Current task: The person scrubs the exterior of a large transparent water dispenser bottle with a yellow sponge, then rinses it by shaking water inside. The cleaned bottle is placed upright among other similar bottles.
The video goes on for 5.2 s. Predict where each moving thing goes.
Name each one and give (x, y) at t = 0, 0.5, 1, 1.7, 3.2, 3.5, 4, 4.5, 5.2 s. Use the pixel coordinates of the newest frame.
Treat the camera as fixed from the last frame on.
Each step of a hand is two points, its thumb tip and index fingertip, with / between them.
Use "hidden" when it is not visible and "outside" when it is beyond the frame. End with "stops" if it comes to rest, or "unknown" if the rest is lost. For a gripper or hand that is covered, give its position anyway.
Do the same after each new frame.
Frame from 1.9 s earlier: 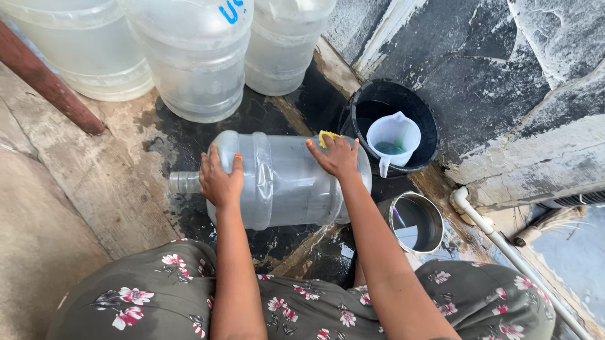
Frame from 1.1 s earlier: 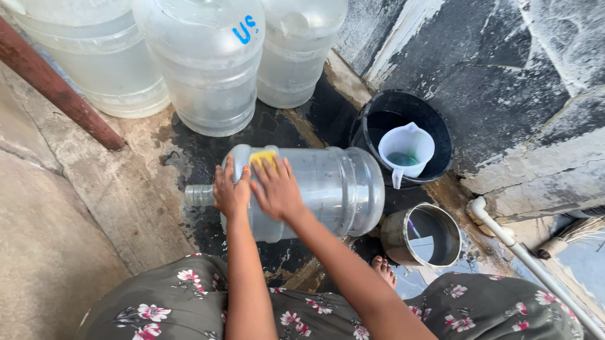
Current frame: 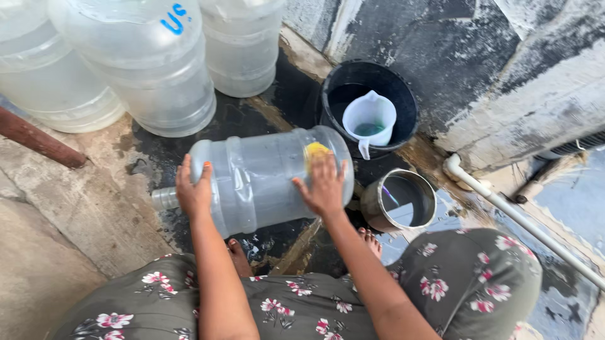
yellow sponge: (317, 153) (313, 154) (309, 155) (288, 182) (304, 140) (256, 200) (361, 171) (353, 156) (313, 158)
left hand: (210, 163)/(185, 154) (207, 161)/(181, 169) (217, 168)/(190, 153) (222, 168)/(195, 152) (216, 162)/(193, 148) (215, 163)/(193, 151) (217, 166)/(183, 174) (222, 172)/(189, 159) (220, 170)/(187, 159)
right hand: (292, 179)/(315, 153) (338, 172)/(352, 179) (273, 181)/(297, 157) (269, 207)/(283, 195) (280, 151)/(300, 132) (239, 240)/(247, 196) (339, 178)/(357, 169) (336, 159)/(358, 154) (288, 179)/(312, 154)

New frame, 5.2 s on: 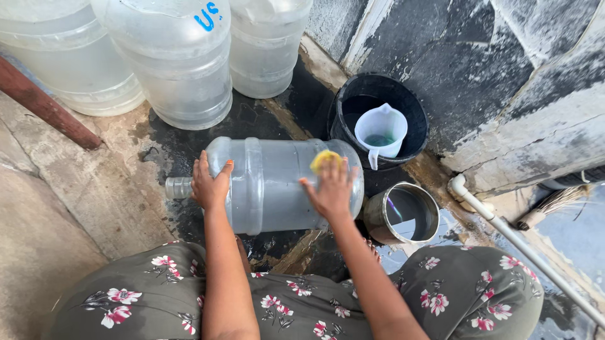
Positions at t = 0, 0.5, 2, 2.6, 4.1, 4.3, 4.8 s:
yellow sponge: (326, 161) (325, 146) (301, 159) (264, 185) (273, 175) (310, 165) (276, 168)
left hand: (233, 164)/(202, 151) (236, 164)/(206, 151) (224, 160)/(211, 150) (225, 161)/(210, 152) (219, 167)/(202, 163) (197, 170)/(193, 174) (209, 167)/(202, 165)
right hand: (300, 179)/(325, 158) (299, 157)/(326, 142) (286, 172)/(306, 155) (239, 219)/(266, 187) (257, 205)/(277, 183) (306, 166)/(314, 165) (250, 151)/(256, 137)

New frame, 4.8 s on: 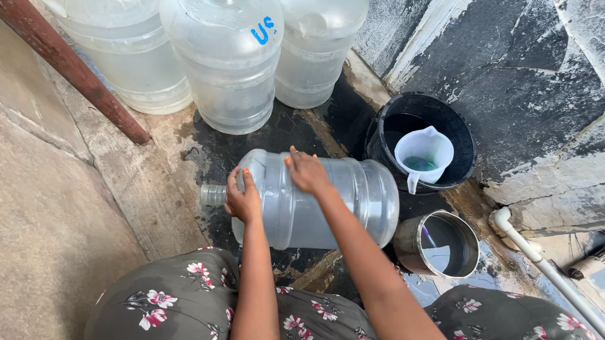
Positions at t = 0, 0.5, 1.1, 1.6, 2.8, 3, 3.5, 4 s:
yellow sponge: (311, 180) (274, 179) (295, 199) (352, 188) hidden hidden (305, 189) (387, 181)
left hand: (246, 172)/(239, 169) (241, 172)/(242, 165) (251, 168)/(240, 168) (252, 167)/(243, 165) (262, 169)/(236, 169) (272, 173)/(237, 169) stops
right hand: (287, 159)/(293, 145) (271, 213)/(264, 182) (279, 235)/(286, 199) (313, 213)/(344, 184) (384, 198)/(393, 207) (390, 191)/(401, 200) (271, 226)/(293, 189) (345, 190)/(376, 173)

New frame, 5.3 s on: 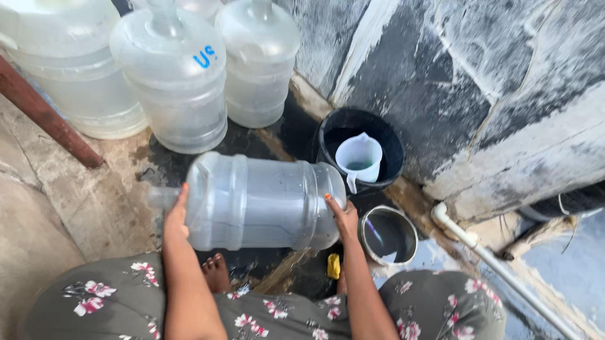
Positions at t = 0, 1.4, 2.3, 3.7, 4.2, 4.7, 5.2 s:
large transparent water bottle: (260, 203) (228, 199) (244, 74) (396, 100) (315, 186) (365, 105) (299, 204)
left hand: (188, 184)/(191, 191) (153, 115)/(121, 92) (20, 103)/(23, 83) (146, 68)/(151, 72) (193, 137)/(172, 147) (137, 84)/(134, 94) (170, 160)/(163, 183)
right hand: (329, 198)/(334, 200) (332, 205)/(315, 198) (428, 94)/(437, 83) (534, 158)/(514, 134) (424, 163)/(417, 178) (509, 153)/(489, 130) (396, 172)/(399, 174)

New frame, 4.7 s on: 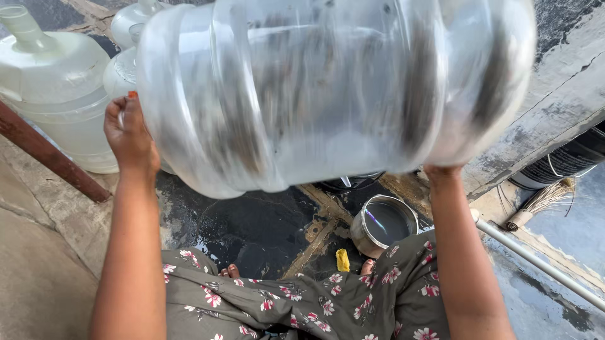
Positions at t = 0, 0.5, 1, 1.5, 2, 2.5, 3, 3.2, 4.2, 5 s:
large transparent water bottle: (326, 90) (289, 191) (314, 99) (280, 190) (294, 101) (260, 179) (288, 94) (293, 101) (277, 99) (250, 86)
left hand: (134, 97)/(134, 106) (170, 164)/(167, 187) (102, 114)/(102, 121) (170, 168)/(158, 193) (112, 120)/(103, 124) (131, 140)/(128, 155) (108, 124)/(108, 122) (125, 131)/(131, 134) (108, 126)/(101, 129) (64, 129)/(88, 124)
right hand: (454, 113)/(442, 100) (370, 150)/(377, 153) (433, 116)/(416, 104) (359, 142)/(357, 153) (418, 111)/(407, 101) (352, 144)/(348, 155) (432, 107)/(419, 93) (438, 112)/(426, 97) (430, 119)/(411, 102) (410, 129)/(404, 106)

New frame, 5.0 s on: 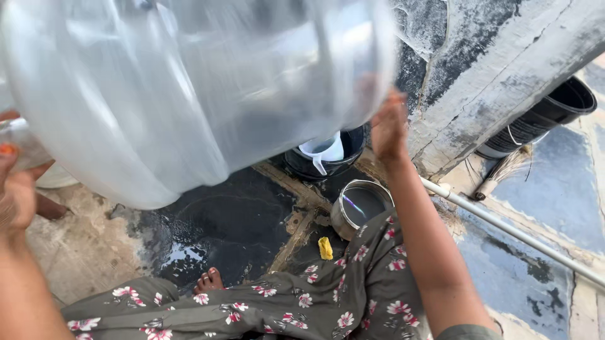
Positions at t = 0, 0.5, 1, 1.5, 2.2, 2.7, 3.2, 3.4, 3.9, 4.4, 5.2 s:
large transparent water bottle: (199, 80) (247, 128) (235, 99) (233, 104) (239, 91) (239, 152) (227, 75) (256, 94) (244, 188) (253, 100) (231, 126)
left hand: outside/(14, 143) (85, 144)/(102, 160) (69, 153)/(55, 138) (46, 138)/(63, 144) (13, 139)/(10, 136) (72, 154)/(102, 174) (29, 146)/(8, 133) (37, 138)/(26, 141) (93, 175)/(108, 200) (15, 144)/(14, 142) (53, 142)/(59, 146)
right hand: (379, 110)/(372, 85) (384, 99)/(386, 93) (381, 98)/(369, 89) (390, 88)/(376, 76) (408, 92)/(386, 69) (359, 105)/(345, 108) (407, 89)/(391, 76) (395, 88)/(374, 73) (328, 127)/(327, 139) (403, 85)/(383, 56) (343, 103)/(341, 104)

